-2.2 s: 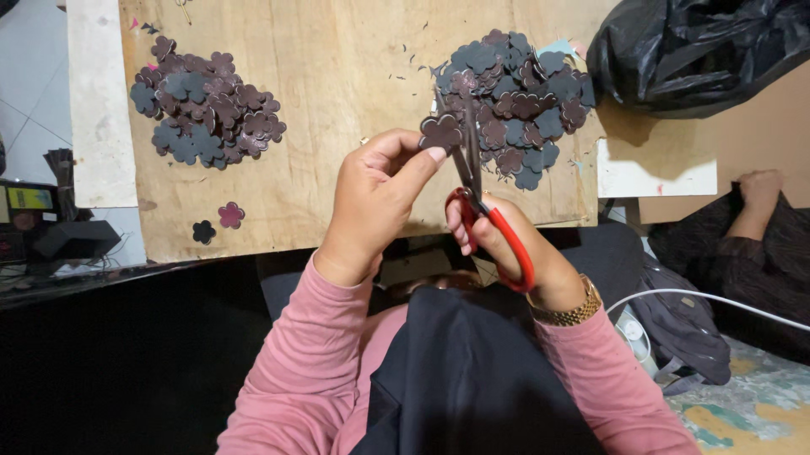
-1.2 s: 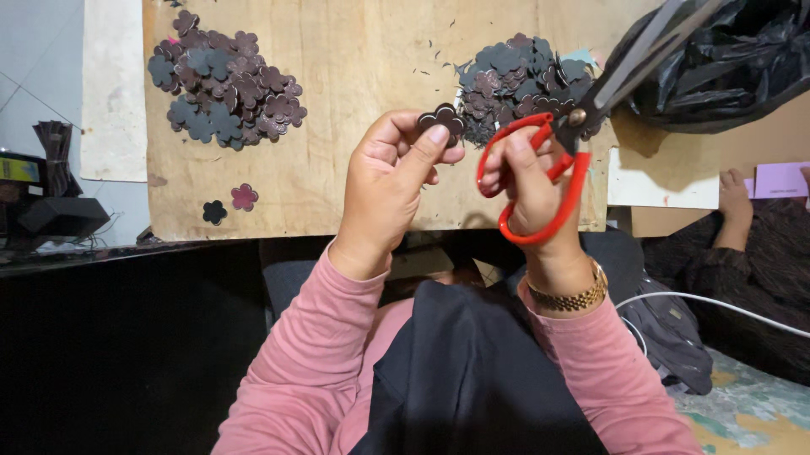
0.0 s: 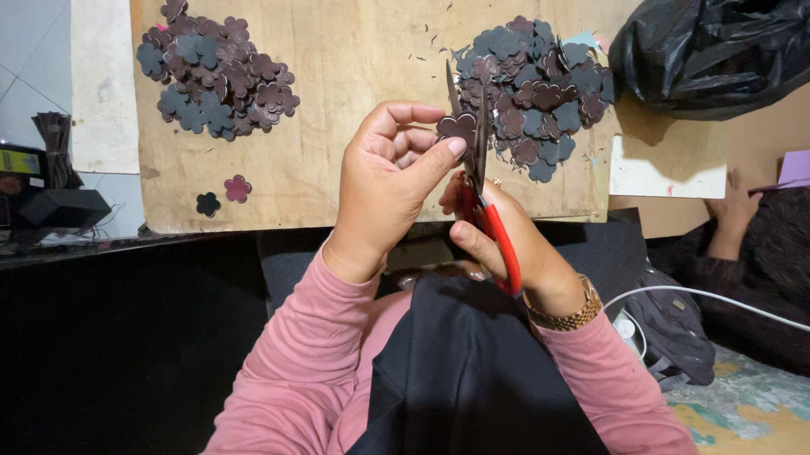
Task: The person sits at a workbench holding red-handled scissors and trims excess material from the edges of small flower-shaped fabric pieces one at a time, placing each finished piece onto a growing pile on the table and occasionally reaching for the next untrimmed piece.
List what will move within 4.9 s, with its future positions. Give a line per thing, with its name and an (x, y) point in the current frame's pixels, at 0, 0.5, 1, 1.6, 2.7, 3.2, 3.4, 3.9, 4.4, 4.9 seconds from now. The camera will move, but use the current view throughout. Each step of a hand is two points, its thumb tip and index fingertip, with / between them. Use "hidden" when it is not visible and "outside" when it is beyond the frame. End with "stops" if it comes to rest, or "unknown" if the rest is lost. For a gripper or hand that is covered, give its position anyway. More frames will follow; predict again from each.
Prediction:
red-handled scissors: (477, 190) (476, 188) (477, 186) (479, 185) (478, 197) (478, 197) (478, 195) (534, 128) (567, 121) (542, 130)
dark brown fabric flower: (457, 131) (453, 130) (456, 128) (464, 127) (459, 143) (465, 145) (464, 145) (476, 139) (457, 126) (462, 149)
left hand: (455, 147)/(440, 114) (451, 145)/(434, 115) (453, 145)/(441, 123) (461, 146)/(464, 153) (446, 154)/(445, 160) (452, 160)/(450, 163) (451, 155)/(451, 156) (465, 157)/(470, 155) (448, 136)/(453, 135) (456, 155)/(459, 144)
right hand: (452, 231)/(446, 199) (471, 220)/(452, 212) (476, 213)/(458, 217) (482, 208)/(453, 216) (485, 231)/(464, 230) (487, 231)/(454, 225) (483, 230)/(456, 220) (486, 156)/(480, 147) (502, 144)/(491, 150) (480, 156)/(480, 148)

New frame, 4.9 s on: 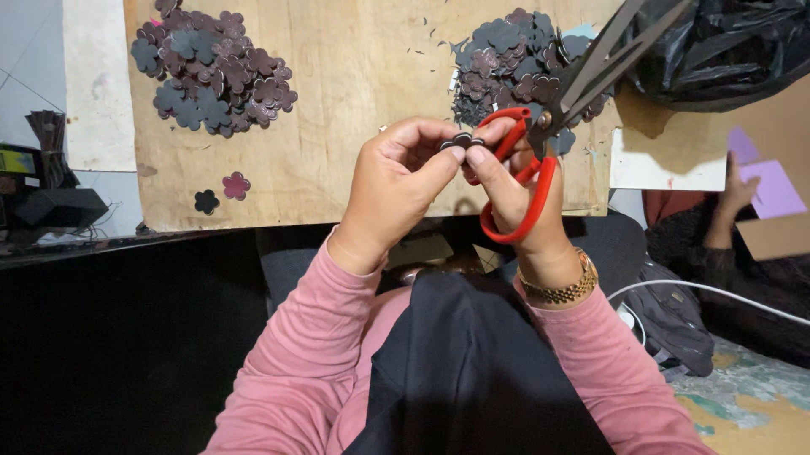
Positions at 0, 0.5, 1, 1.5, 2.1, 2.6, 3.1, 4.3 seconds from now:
red-handled scissors: (543, 123) (502, 152) (470, 181) (471, 179) (470, 179) (469, 178) (468, 181) (466, 185)
dark brown fabric flower: (462, 143) (440, 121) (456, 123) (458, 120) (452, 119) (451, 118) (449, 106) (447, 128)
left hand: (456, 149)/(459, 138) (435, 130)/(438, 118) (446, 137)/(442, 127) (451, 136)/(442, 130) (445, 133)/(439, 126) (443, 132)/(437, 123) (441, 126)/(444, 128) (436, 140)/(434, 149)
right hand: (480, 150)/(480, 141) (467, 184)/(467, 169) (446, 219)/(440, 197) (450, 210)/(443, 197) (472, 201)/(450, 211) (468, 198)/(454, 213) (479, 201)/(447, 214) (469, 203)/(454, 225)

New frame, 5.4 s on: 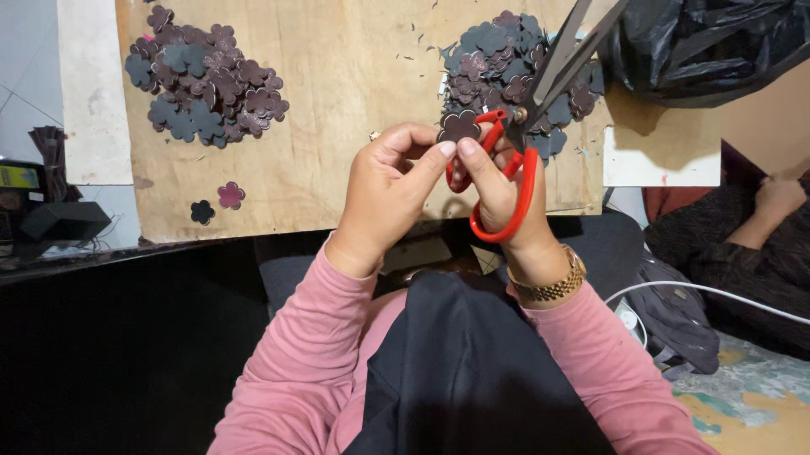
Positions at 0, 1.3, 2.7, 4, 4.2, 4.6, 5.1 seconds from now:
red-handled scissors: (520, 120) (516, 126) (462, 182) (460, 190) (460, 190) (464, 189) (492, 156)
dark brown fabric flower: (458, 129) (455, 136) (441, 129) (433, 133) (437, 137) (443, 138) (428, 120)
left hand: (449, 148)/(451, 147) (448, 145)/(449, 139) (438, 142)/(431, 134) (425, 144)/(408, 127) (426, 147)/(405, 131) (433, 148)/(409, 132) (420, 136)/(412, 126)
right hand: (469, 145)/(458, 146) (466, 151)/(464, 144) (440, 219)/(436, 196) (457, 220)/(438, 207) (457, 223)/(440, 210) (455, 217)/(447, 211) (464, 184)/(456, 188)

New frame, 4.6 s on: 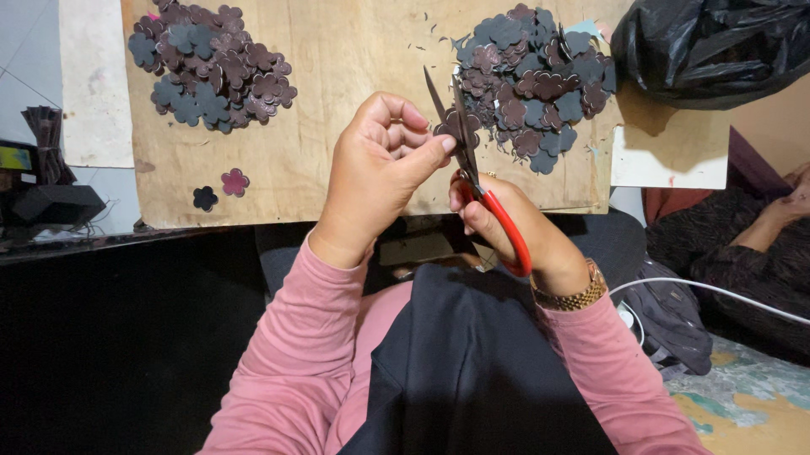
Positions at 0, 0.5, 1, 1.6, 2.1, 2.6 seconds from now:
red-handled scissors: (473, 183) (504, 151) (520, 140) (574, 111) (544, 86) (424, 96)
dark brown fabric flower: (456, 130) (441, 112) (462, 136) (464, 130) (447, 131) (398, 130)
left hand: (446, 141)/(421, 123) (433, 127)/(424, 117) (459, 144)/(458, 139) (458, 134)/(461, 131) (432, 127)/(436, 115) (385, 128)/(382, 107)
right hand: (464, 212)/(455, 205) (474, 178)/(465, 182) (477, 151)/(479, 143) (513, 132)/(512, 130) (473, 132)/(474, 119) (445, 111)/(464, 90)

